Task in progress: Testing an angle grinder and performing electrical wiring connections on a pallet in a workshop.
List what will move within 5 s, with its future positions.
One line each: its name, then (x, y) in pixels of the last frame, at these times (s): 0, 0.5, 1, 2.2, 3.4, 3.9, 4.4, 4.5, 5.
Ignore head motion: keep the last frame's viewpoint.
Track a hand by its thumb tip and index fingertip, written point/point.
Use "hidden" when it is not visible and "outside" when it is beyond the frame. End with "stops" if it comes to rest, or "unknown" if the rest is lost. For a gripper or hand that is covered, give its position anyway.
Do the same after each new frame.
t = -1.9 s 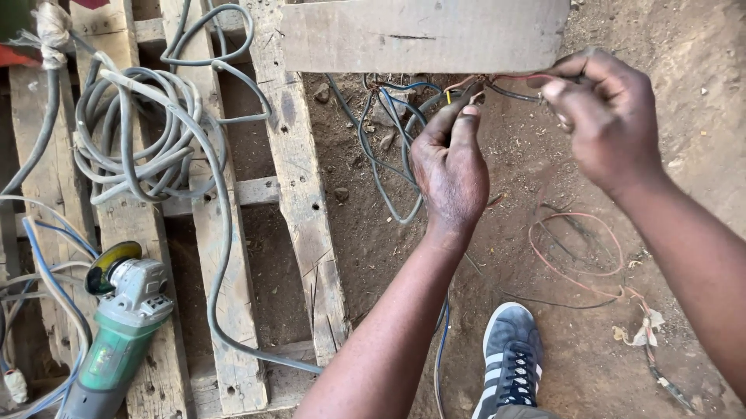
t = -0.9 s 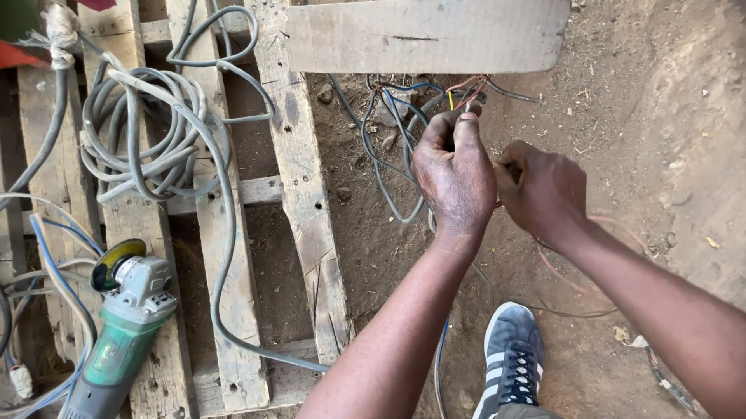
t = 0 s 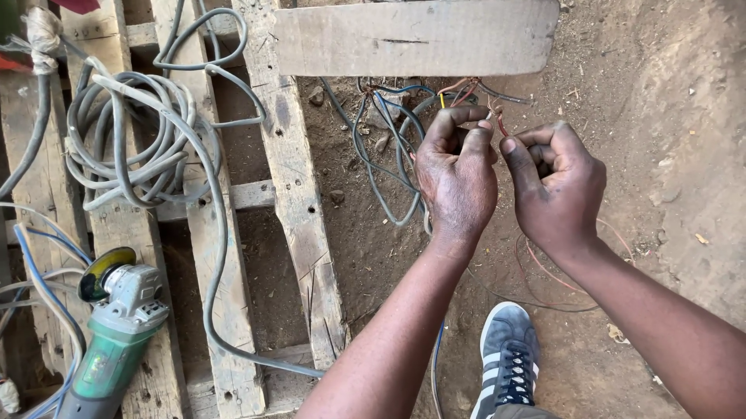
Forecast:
long thin red wire: (505, 133) (506, 134) (508, 146) (552, 191) (557, 214) (545, 219) (556, 214) (557, 215) (569, 184)
thin blue and grey twin cable: (437, 349) (440, 341) (441, 338) (444, 340) (447, 340) stops
left hand: (483, 123)/(488, 111) (491, 126)/(497, 120) (497, 123)/(497, 126) (519, 137)/(508, 149) (524, 136)/(520, 142) (524, 131)/(512, 149) (525, 136)/(516, 148) (526, 138)/(516, 140) (522, 148)/(516, 143)
right hand: (514, 136)/(514, 142) (514, 138)/(513, 140) (510, 155)/(509, 146) (532, 138)/(528, 131) (539, 130)/(541, 123) (531, 128)/(550, 130) (542, 134)/(551, 129) (541, 134)/(563, 130) (536, 150)/(543, 131)

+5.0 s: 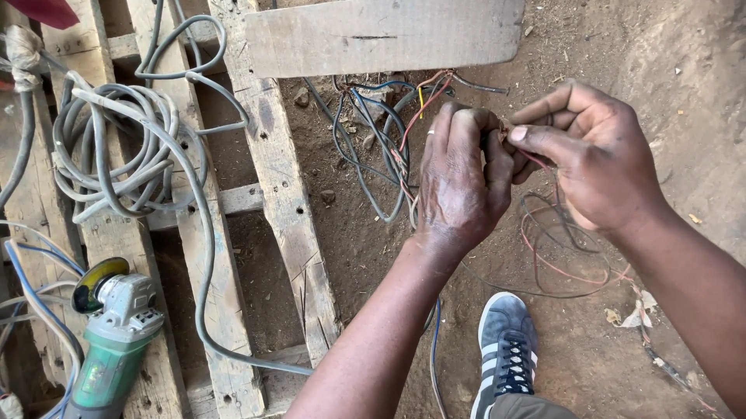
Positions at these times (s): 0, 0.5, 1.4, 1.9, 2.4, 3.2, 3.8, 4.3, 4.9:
long thin red wire: (548, 170) (538, 192) (529, 187) (485, 175) (477, 171) (480, 164) (487, 169) (488, 158) (481, 165)
left hand: (497, 137)/(491, 132) (504, 140)/(498, 135) (478, 128)/(473, 123) (450, 96)/(451, 87) (447, 88)/(442, 81) (448, 85)/(432, 82) (445, 87)/(438, 87) stops
right hand: (514, 138)/(520, 119) (517, 124)/(519, 119) (498, 146)/(500, 125) (468, 125)/(471, 111) (459, 121)/(466, 102) (462, 81)/(464, 73) (461, 84)/(454, 80) (464, 79)/(472, 73) (465, 89)/(456, 86)

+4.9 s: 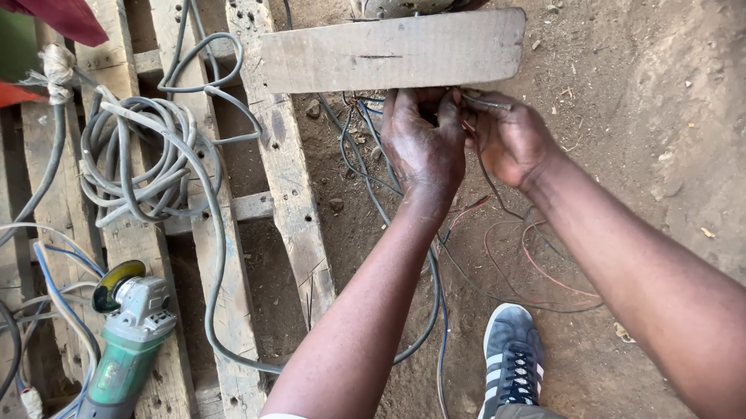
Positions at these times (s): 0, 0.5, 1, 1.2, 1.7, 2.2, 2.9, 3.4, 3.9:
long thin red wire: (485, 172) (466, 157) (461, 126) (462, 129) (467, 144) (480, 166) stops
left hand: (449, 95)/(439, 96) (452, 96)/(439, 96) (444, 97)/(439, 90) (438, 102)/(444, 86) (451, 104)/(451, 90) (456, 102)/(449, 100) (459, 95)/(448, 100) (450, 111)/(451, 97) (444, 109)/(444, 97)
right hand: (470, 99)/(461, 96) (458, 99)/(456, 99) (454, 125)/(453, 101) (452, 126)/(454, 95) (462, 112)/(455, 84) (515, 110)/(505, 93) (467, 97)/(477, 78) (461, 97)/(466, 75) (456, 101)/(470, 91)

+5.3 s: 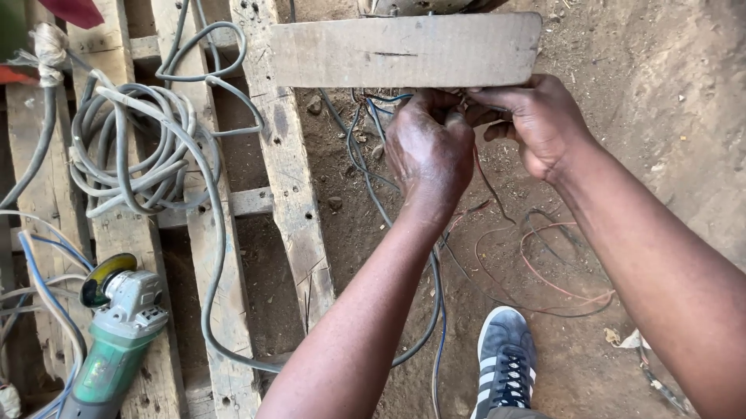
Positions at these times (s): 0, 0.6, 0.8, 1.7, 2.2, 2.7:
thin blue and grey twin cable: (443, 332) (444, 334) (444, 334) (419, 340) stops
left hand: (453, 115)/(457, 101) (455, 118)/(461, 104) (457, 114)/(462, 105) (345, 157)/(327, 142) (249, 380)/(235, 339) (140, 378)/(62, 344)
right hand: (471, 99)/(474, 84) (479, 99)/(472, 92) (477, 90)/(471, 93) (556, 42)/(547, 33) unknown

